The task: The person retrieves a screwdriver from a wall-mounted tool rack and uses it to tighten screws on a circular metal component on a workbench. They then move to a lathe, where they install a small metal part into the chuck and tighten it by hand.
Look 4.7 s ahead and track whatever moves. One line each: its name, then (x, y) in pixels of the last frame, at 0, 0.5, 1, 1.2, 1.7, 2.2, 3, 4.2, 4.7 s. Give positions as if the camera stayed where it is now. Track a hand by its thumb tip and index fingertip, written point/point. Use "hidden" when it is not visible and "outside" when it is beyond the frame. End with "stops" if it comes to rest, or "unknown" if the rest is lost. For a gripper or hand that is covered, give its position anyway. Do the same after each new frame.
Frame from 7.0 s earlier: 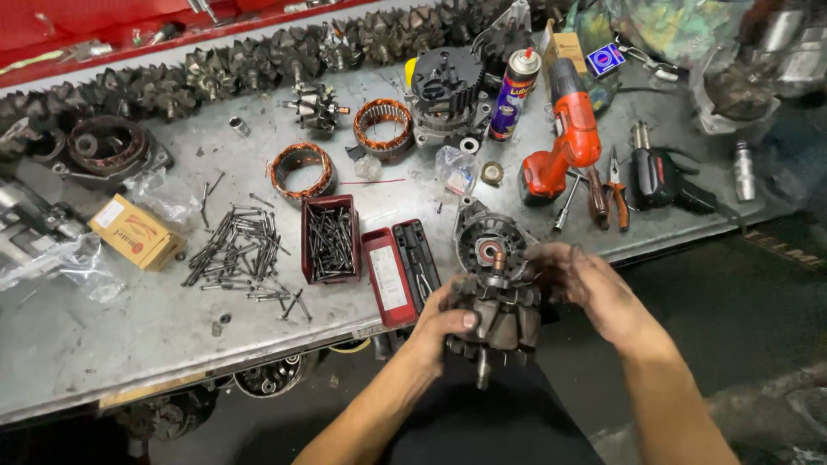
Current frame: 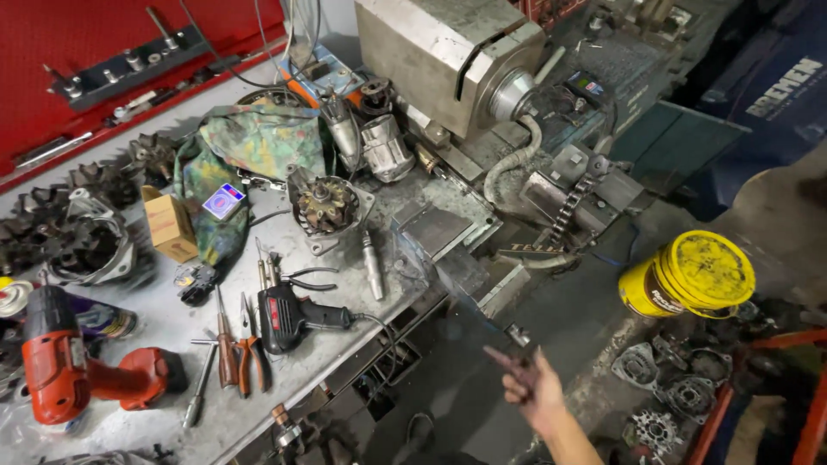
alternator rotor with claw poles and shaft: hidden hidden hidden (345, 422) (332, 431) (329, 448) (421, 326) (458, 273) (460, 278)
steel bench vise handle: (514, 344) (556, 304) (516, 349) (511, 353) (549, 311) (538, 316) hidden (532, 366) (526, 362)
right hand: (542, 346)/(531, 362) (589, 333)/(569, 339) (555, 353)/(530, 376) (569, 344)/(539, 368) (587, 349)/(567, 363) (448, 426)/(446, 436) (454, 313)/(460, 307) (540, 312)/(537, 308) (579, 345)/(523, 355)

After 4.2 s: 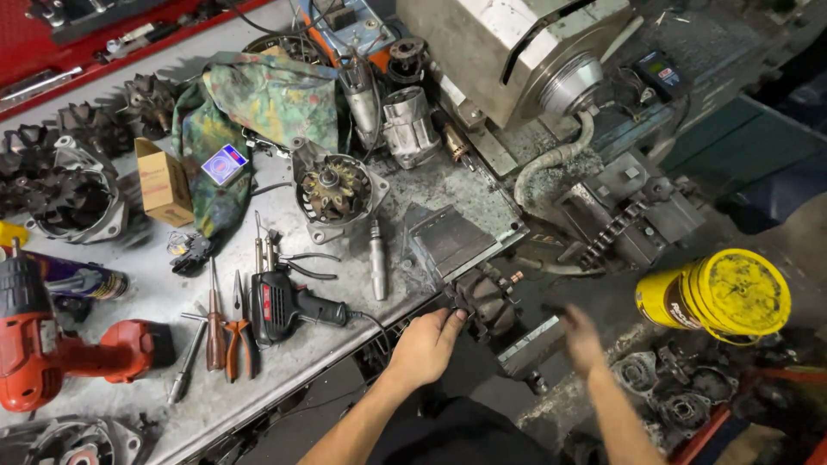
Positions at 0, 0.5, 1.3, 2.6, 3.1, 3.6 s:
steel bench vise handle: (539, 378) (535, 381) (527, 388) (557, 368) (515, 385) (486, 404)
left hand: (463, 314)/(444, 342) (462, 315)/(442, 341) (461, 310)/(436, 338) (453, 315)/(434, 340) (454, 320)/(432, 342) (458, 320)/(426, 348)
right hand: (559, 328)/(556, 322) (606, 401)/(539, 395) (600, 424)/(525, 428) (618, 388)/(561, 375) (526, 430)/(534, 429) (461, 464)/(451, 430)

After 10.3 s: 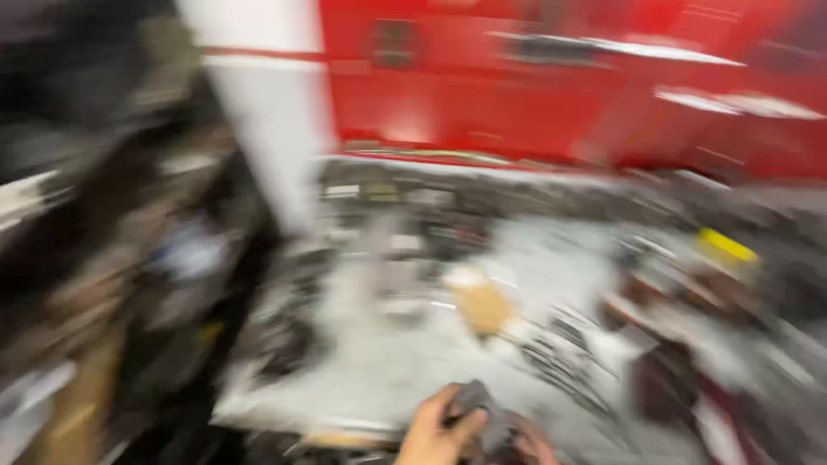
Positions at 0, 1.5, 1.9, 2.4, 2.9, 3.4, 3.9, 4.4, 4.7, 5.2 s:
brown sandpaper strip: (481, 416) outside outside outside outside outside outside outside outside outside
left hand: (480, 412)/(476, 395) outside outside outside outside outside outside outside outside outside
right hand: (504, 448)/(505, 415) outside outside outside outside outside outside outside outside outside

